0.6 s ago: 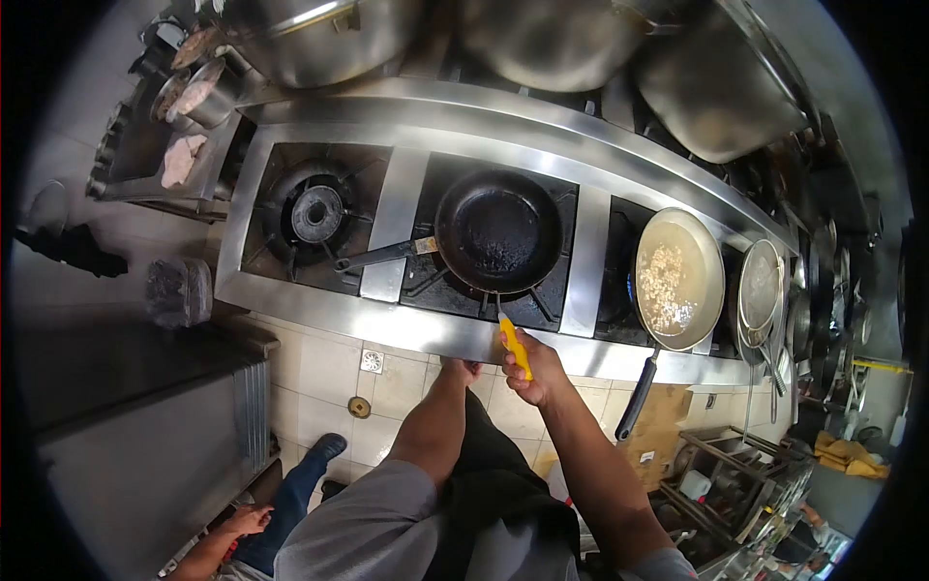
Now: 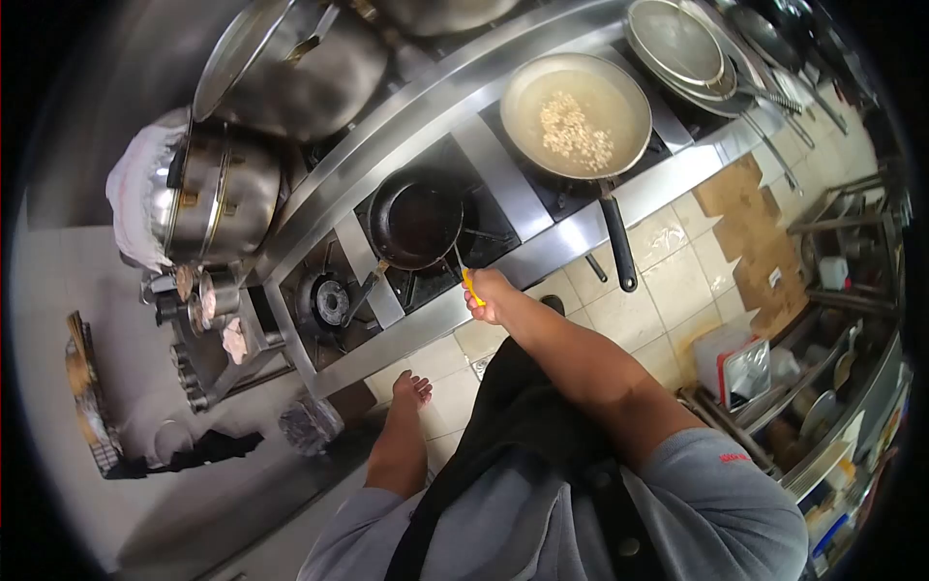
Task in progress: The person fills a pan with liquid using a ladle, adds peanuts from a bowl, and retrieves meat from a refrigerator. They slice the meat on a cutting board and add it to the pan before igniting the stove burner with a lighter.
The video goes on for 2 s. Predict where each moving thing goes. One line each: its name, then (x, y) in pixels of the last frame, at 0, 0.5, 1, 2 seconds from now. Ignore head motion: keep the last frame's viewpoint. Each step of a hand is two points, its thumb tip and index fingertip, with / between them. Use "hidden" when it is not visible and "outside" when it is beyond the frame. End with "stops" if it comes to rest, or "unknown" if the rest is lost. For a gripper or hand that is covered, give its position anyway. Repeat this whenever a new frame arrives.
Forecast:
yellow utility lighter: (469, 282) (470, 277) (471, 276) (490, 283)
left hand: (408, 367)/(416, 374) (426, 354)/(436, 362) (439, 363)/(446, 370) (468, 309)/(489, 317)
right hand: (467, 272)/(465, 281) (470, 263)/(466, 271) (469, 263)/(467, 273) (497, 293)/(499, 281)

